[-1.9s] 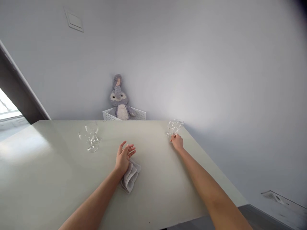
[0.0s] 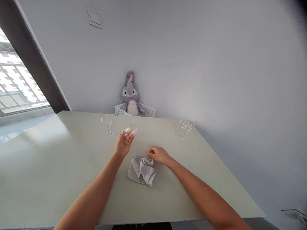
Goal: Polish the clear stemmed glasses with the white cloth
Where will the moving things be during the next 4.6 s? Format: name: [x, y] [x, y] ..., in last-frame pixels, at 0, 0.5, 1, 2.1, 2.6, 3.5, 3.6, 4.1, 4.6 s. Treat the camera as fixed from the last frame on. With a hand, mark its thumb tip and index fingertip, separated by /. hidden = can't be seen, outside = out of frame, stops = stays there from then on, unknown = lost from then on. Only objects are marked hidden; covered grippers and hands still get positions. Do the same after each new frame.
white cloth: [142, 170] [148, 153] [156, 158] [155, 158] [155, 158] [157, 159] [158, 154] [157, 142] [153, 164]
clear stemmed glass: [130, 133] [135, 134] [145, 137] [147, 141] [148, 143] [152, 146] [152, 143] [152, 145] [154, 139]
left hand: [124, 132]/[125, 133] [130, 134]/[130, 133] [136, 136]/[140, 135] [149, 148]/[149, 139] [148, 147]/[149, 139] [148, 149]/[149, 143] [146, 147]/[146, 142] [149, 150]/[149, 152] [150, 147]/[151, 140]
right hand: [148, 154]/[150, 155] [155, 142]/[153, 142] [157, 139]/[157, 141] [157, 145]/[153, 145] [157, 146]/[153, 146] [156, 151]/[153, 149] [158, 148]/[156, 147] [157, 143]/[153, 142] [152, 147]/[147, 147]

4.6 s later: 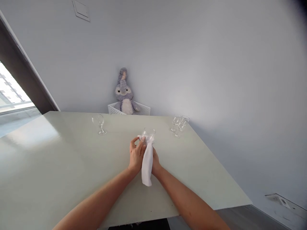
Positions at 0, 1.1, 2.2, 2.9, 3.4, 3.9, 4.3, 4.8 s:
white cloth: [147, 163] [130, 170] [129, 168] [129, 168] [129, 168] [129, 167] [146, 148] [148, 153]
clear stemmed glass: [146, 138] [128, 133] [192, 130] [186, 128] stops
clear stemmed glass: [99, 125] [99, 125] [99, 125] [99, 125] [97, 126] [126, 132] [141, 138] [136, 137]
left hand: [144, 146]/[145, 138] [130, 136]/[122, 128] [139, 141]/[137, 137] [105, 132]/[105, 132] [89, 124]/[96, 123] [120, 129]/[123, 130] [134, 135]/[138, 133] [139, 138]/[137, 133]
right hand: [146, 146]/[141, 146] [142, 149]/[143, 155] [187, 134]/[185, 136] [187, 139]/[187, 138] [157, 152]/[155, 153] [136, 151]/[134, 150] [155, 138]/[157, 141] [154, 143]/[155, 142]

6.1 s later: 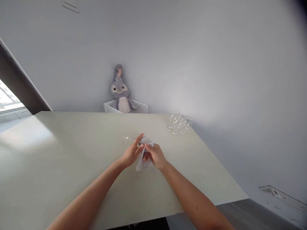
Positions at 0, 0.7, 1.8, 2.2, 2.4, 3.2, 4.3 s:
white cloth: [144, 155] [146, 154] [155, 133] [153, 144] [150, 137] [144, 147] [124, 159]
clear stemmed glass: [139, 140] [140, 141] [132, 134] [149, 144] [148, 138] [135, 140] [148, 152]
left hand: [143, 146]/[143, 136] [142, 145]/[145, 136] [128, 139]/[130, 137] [142, 148]/[144, 145] [142, 145]/[144, 142] [135, 138]/[132, 132] [151, 165]/[143, 143]
right hand: [146, 144]/[144, 152] [152, 140]/[145, 149] [154, 141]/[152, 138] [158, 135]/[151, 139] [158, 137]/[149, 136] [148, 142]/[150, 148] unknown

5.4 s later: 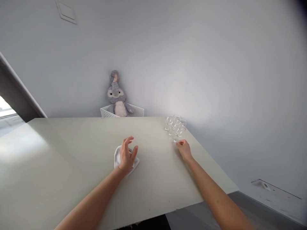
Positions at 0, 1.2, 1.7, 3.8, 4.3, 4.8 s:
white cloth: [124, 161] [124, 161] [151, 178] [139, 146] [107, 134] [92, 180]
left hand: [136, 146]/[133, 138] [144, 150]/[144, 148] [153, 178]/[154, 158] unknown
right hand: [176, 143]/[178, 143] [157, 169]/[155, 163] [157, 166]/[157, 171] [136, 158]/[135, 147] [97, 143]/[103, 134] [105, 214]/[91, 206]

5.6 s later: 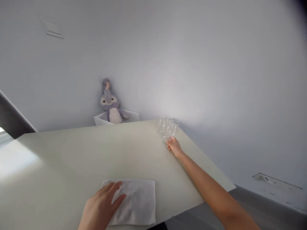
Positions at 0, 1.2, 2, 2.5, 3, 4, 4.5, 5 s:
clear stemmed glass: [174, 128] [174, 128] [174, 128] [174, 128] [174, 128] [174, 128] [174, 128] [162, 133]
clear stemmed glass: [170, 133] [132, 144] [87, 152] [88, 151] [86, 151] [84, 151] [80, 153] [80, 153]
clear stemmed glass: [165, 130] hidden [88, 143] stops
clear stemmed glass: [162, 125] [162, 125] [162, 125] [162, 126] [126, 136] [98, 145] stops
left hand: [120, 193]/[121, 186] [134, 148]/[133, 146] [93, 157]/[88, 154] [95, 157]/[91, 153] unknown

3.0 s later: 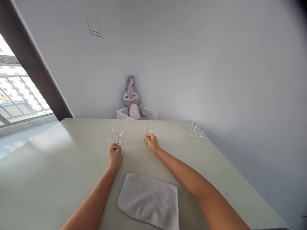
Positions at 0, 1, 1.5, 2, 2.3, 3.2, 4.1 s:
clear stemmed glass: [197, 133] [197, 133] [197, 133] [186, 136] [149, 133] [124, 129] [124, 129]
clear stemmed glass: [148, 134] [123, 137] stops
clear stemmed glass: [195, 128] [195, 128] [195, 128] [195, 128] [195, 128] [193, 129] [137, 147]
right hand: [146, 137]/[146, 136] [124, 146]/[122, 141] [176, 143]/[177, 141] [180, 136]/[182, 136] [146, 135]/[147, 134] [183, 137]/[188, 134] [137, 154]/[136, 151]

